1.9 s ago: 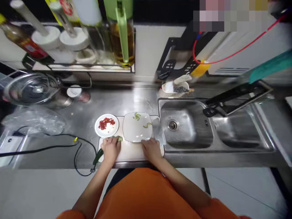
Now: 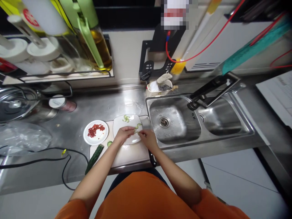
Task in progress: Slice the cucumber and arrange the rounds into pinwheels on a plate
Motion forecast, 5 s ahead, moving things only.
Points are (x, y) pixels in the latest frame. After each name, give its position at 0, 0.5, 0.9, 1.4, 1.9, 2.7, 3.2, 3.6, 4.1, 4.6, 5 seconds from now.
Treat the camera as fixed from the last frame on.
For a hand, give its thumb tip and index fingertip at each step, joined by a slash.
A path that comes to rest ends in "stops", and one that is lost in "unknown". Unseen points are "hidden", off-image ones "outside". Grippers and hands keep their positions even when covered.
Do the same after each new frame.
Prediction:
thin cucumber slice: hidden hidden hidden hidden hidden hidden (110, 144) (110, 143) (115, 144) (124, 142) (127, 139)
left hand: (136, 130)/(135, 128) (135, 125)/(136, 124) (136, 125)/(137, 124) (136, 123)/(137, 123) (136, 123)/(137, 122) (108, 138)/(109, 137) (109, 144)/(110, 143) (109, 145)/(109, 143) (114, 146)/(116, 146) (122, 137)/(124, 142) (126, 136)/(126, 134)
right hand: (140, 132)/(139, 134) (142, 128)/(141, 130) (142, 127)/(141, 129) (141, 127)/(141, 128) (141, 127)/(141, 127) (140, 138)/(140, 140) (135, 142)/(137, 144) (134, 143)/(135, 145) (125, 145)/(123, 143) (127, 142)/(127, 143) (130, 139)/(129, 140)

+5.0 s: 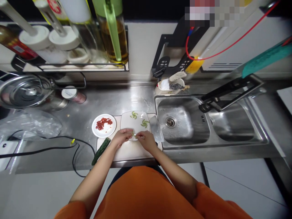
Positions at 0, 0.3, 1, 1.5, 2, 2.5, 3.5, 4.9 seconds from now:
thin cucumber slice: hidden hidden (116, 138) (116, 138) (116, 138) (116, 138) (117, 138) (133, 144)
left hand: (134, 133)/(133, 131) (134, 132)/(134, 130) (133, 132)/(134, 132) (132, 133)/(134, 132) (129, 130)/(129, 131) (115, 142)/(114, 139) (116, 140)/(114, 140) (130, 139)/(133, 143)
right hand: (137, 136)/(136, 137) (138, 135)/(137, 138) (138, 140)/(136, 140) (137, 143)/(135, 141) (138, 143)/(136, 141) (136, 151)/(137, 152) (136, 153)/(137, 154) (136, 144)/(135, 144)

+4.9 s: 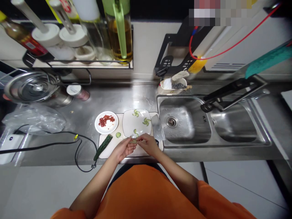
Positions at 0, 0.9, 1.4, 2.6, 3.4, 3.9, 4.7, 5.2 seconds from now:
thin cucumber slice: (135, 141) (136, 132) stops
thin cucumber slice: (118, 134) (118, 134) (118, 134) (118, 134) (118, 134) (118, 135) (120, 136) (129, 139)
left hand: (132, 136)/(135, 140) (134, 133)/(133, 132) (133, 134)/(134, 134) (133, 135)/(133, 135) (117, 137)/(116, 135) (118, 137)/(117, 136) (119, 139)/(118, 139) (130, 139)/(128, 140)
right hand: (137, 141)/(137, 141) (139, 131)/(138, 131) (139, 131)/(138, 131) (138, 130)/(138, 131) (142, 141)/(142, 143) (140, 143)/(140, 145) (139, 144)/(139, 146) (132, 137)/(130, 137)

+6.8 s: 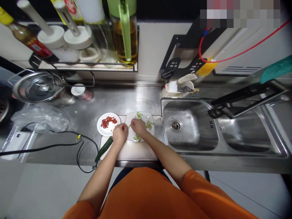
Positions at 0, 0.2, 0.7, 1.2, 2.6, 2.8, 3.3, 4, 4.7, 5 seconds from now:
thin cucumber slice: hidden hidden hidden hidden (121, 138) (121, 139) (125, 140) (129, 133) (129, 126) (129, 126)
left hand: (126, 127)/(127, 127) (126, 126)/(127, 126) (126, 126)/(127, 125) (126, 127)/(127, 124) (120, 140)/(119, 139) (119, 139)/(119, 139) (123, 141)/(123, 142) (129, 132)/(128, 130) (128, 123)/(128, 122) (128, 123)/(128, 121)
right hand: (132, 124)/(132, 125) (132, 123)/(132, 124) (132, 126)/(131, 125) (134, 129)/(131, 127) (135, 143)/(133, 142) (134, 143)/(132, 143) (128, 140)/(127, 140) (132, 134)/(131, 135) (132, 128)/(131, 131) (132, 128)/(131, 131)

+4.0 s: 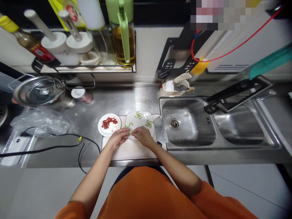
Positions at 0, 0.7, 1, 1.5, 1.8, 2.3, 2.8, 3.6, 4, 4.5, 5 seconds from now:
thin cucumber slice: (130, 132) (129, 126) stops
small red garnish piece: hidden hidden hidden hidden hidden hidden hidden hidden (112, 125) (113, 128) (128, 126)
left hand: (130, 131)/(129, 129) (128, 123)/(128, 122) (128, 123)/(128, 121) (127, 123)/(129, 121) (127, 123)/(129, 122) (128, 122)/(129, 121) (121, 121)/(122, 120) (114, 124)/(115, 124) (114, 124)/(115, 125) (113, 128)/(112, 129) (127, 126)/(127, 127)
right hand: (133, 133)/(132, 134) (133, 127)/(131, 130) (133, 127)/(131, 130) (133, 127)/(132, 129) (132, 126)/(133, 128) (133, 126)/(133, 127) (134, 127)/(134, 129) (138, 136)/(138, 138) (137, 136)/(137, 138) (137, 136)/(137, 138) (135, 127)/(133, 128)

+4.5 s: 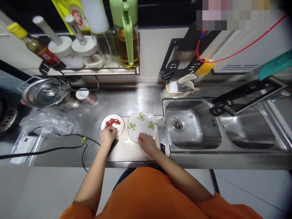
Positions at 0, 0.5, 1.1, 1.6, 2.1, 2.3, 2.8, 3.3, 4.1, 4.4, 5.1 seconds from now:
small red garnish piece: (116, 130) (131, 127) stops
left hand: (116, 130)/(115, 131) (130, 128)/(130, 129) (132, 126)/(131, 131) (132, 126)/(132, 130) (131, 127)/(132, 130) (131, 127)/(131, 130) (131, 128)/(131, 128) (132, 127)/(132, 128) (131, 127)/(131, 127) stops
right hand: (140, 138)/(140, 140) (138, 128)/(136, 130) (136, 127)/(134, 130) (135, 127)/(134, 129) (136, 127)/(135, 130) (136, 127)/(135, 130) (137, 128)/(135, 130) (138, 129)/(136, 131) (138, 128)/(136, 130) (137, 128)/(135, 130) (136, 129)/(133, 127)

